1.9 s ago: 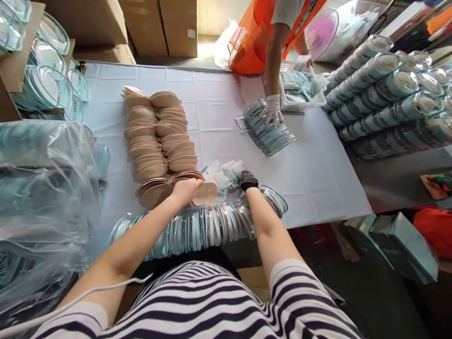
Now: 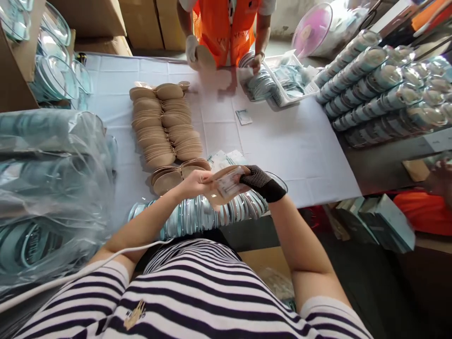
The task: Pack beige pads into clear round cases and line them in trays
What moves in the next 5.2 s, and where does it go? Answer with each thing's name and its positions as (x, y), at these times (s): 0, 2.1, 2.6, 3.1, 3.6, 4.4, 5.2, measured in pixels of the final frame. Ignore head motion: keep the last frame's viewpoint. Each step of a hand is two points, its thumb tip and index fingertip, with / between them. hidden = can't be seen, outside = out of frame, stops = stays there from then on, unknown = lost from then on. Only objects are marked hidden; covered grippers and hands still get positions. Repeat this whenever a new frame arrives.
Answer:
beige bra pad pair: (222, 186) (223, 224) hidden hidden hidden hidden hidden
beige bra pad pair: (181, 175) (181, 175) (181, 175) (181, 175) (181, 175) (181, 175) (206, 180)
small white printed sachet: hidden hidden hidden hidden (237, 161) (222, 197) (215, 178)
clear round case: hidden (221, 213) (222, 212) (230, 208) hidden hidden hidden
left hand: (217, 185)/(218, 182) (217, 222)/(221, 211) (215, 228)/(228, 200) (218, 227)/(230, 201) (221, 226)/(229, 202) (224, 193)/(218, 199) (214, 175)/(218, 168)
right hand: (234, 176)/(232, 171) (218, 230)/(222, 223) (219, 225)/(220, 222) (233, 210)/(232, 214) (242, 165)/(241, 165) (223, 200)/(219, 194) (217, 171)/(215, 162)

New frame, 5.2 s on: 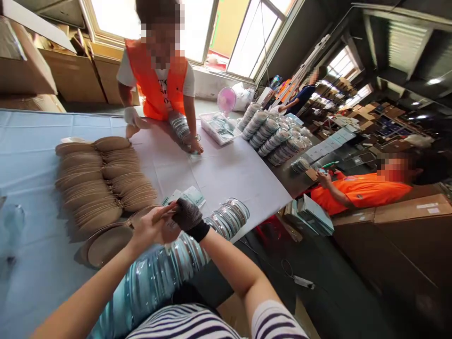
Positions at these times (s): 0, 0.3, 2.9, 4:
beige bra pad pair: (162, 224) (168, 233) (195, 264) hidden
small white printed sachet: (172, 218) (181, 207) hidden hidden
left hand: (170, 216)/(173, 207) (158, 223)/(170, 228) (185, 278)/(183, 266) (185, 278)/(184, 270)
right hand: (172, 211)/(169, 202) (180, 202)/(177, 203) (198, 278)/(198, 267) (183, 275)/(185, 271)

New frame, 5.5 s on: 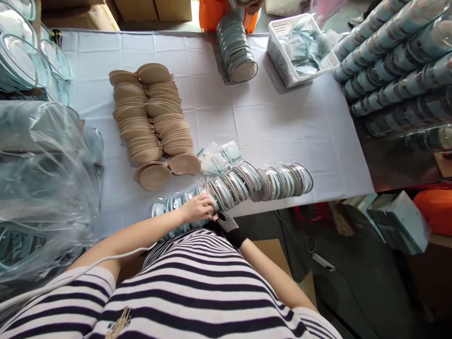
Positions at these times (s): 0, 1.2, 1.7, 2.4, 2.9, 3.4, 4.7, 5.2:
beige bra pad pair: (169, 169) (169, 169) (169, 169) (169, 174) (175, 176) (177, 199) hidden (201, 228)
small white printed sachet: hidden (227, 163) (198, 189) (205, 188) (187, 175) hidden hidden hidden
left hand: (212, 215)/(211, 212) (206, 183)/(209, 177) (195, 193)/(198, 193) (181, 165)/(183, 167) (183, 178)/(186, 168) (161, 174)/(189, 176) (193, 233)/(191, 220) (192, 237)/(191, 221)
right hand: (213, 218)/(211, 221) (233, 155)/(233, 155) (202, 186)/(200, 189) (207, 190)/(210, 194) (191, 173)/(191, 168) (190, 184)/(183, 174) unknown

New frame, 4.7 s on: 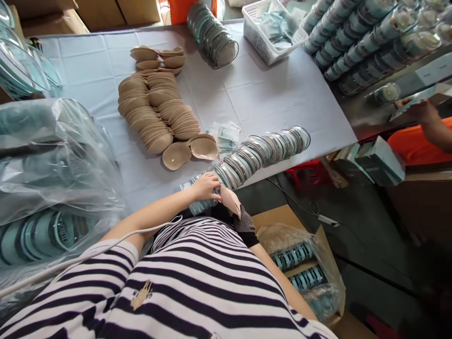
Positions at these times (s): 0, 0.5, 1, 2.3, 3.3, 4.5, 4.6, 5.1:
beige bra pad pair: (190, 151) (190, 151) (190, 151) (190, 151) (190, 151) (190, 151) (189, 140) (203, 128)
small white printed sachet: hidden hidden hidden hidden (222, 134) (220, 156) (220, 157) (211, 147)
left hand: (221, 199)/(216, 190) (222, 202)/(216, 191) (221, 202)/(219, 192) (222, 192)/(223, 189) (220, 185)/(224, 179) (208, 143)/(208, 146) (209, 145)/(206, 143) (205, 128)/(209, 136)

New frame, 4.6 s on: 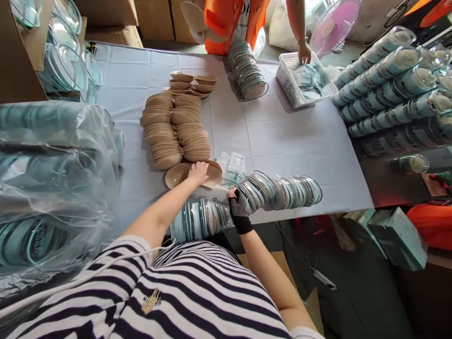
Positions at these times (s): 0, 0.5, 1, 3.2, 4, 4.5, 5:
beige bra pad pair: (194, 174) (208, 178) (198, 202) hidden (196, 220) hidden hidden
small white printed sachet: (221, 193) (215, 182) (217, 188) hidden hidden hidden hidden
clear round case: hidden hidden hidden (198, 224) (198, 215) (197, 215) (202, 209)
left hand: (214, 174)/(212, 171) (213, 166)/(215, 172) (196, 180)/(209, 192) (193, 243)/(198, 228) (188, 227)/(195, 212) (194, 225)/(197, 217) (197, 224)/(193, 220)
right hand: (229, 192)/(227, 196) (219, 172)/(218, 170) (222, 180)/(219, 179) unknown

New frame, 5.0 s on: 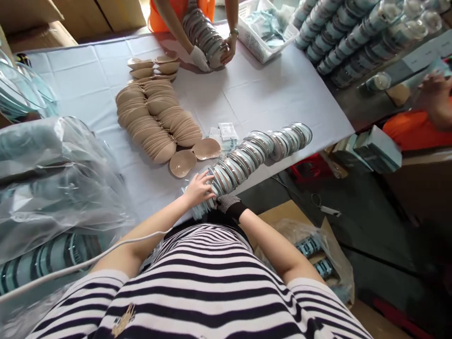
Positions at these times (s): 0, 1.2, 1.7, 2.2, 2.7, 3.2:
beige bra pad pair: (195, 155) (195, 155) (195, 157) (204, 149) (193, 159) (199, 192)
small white printed sachet: hidden (207, 169) (216, 162) (213, 152) (209, 145) hidden
left hand: (214, 197)/(210, 196) (205, 159)/(206, 163) (202, 154)/(200, 148) (202, 144)/(205, 144) (198, 158)/(202, 154) (186, 170)/(200, 165)
right hand: (216, 206)/(218, 205) (208, 158)/(206, 163) (222, 155)/(222, 159) (216, 145)/(214, 146) (214, 131)/(213, 136) (207, 206)/(202, 186)

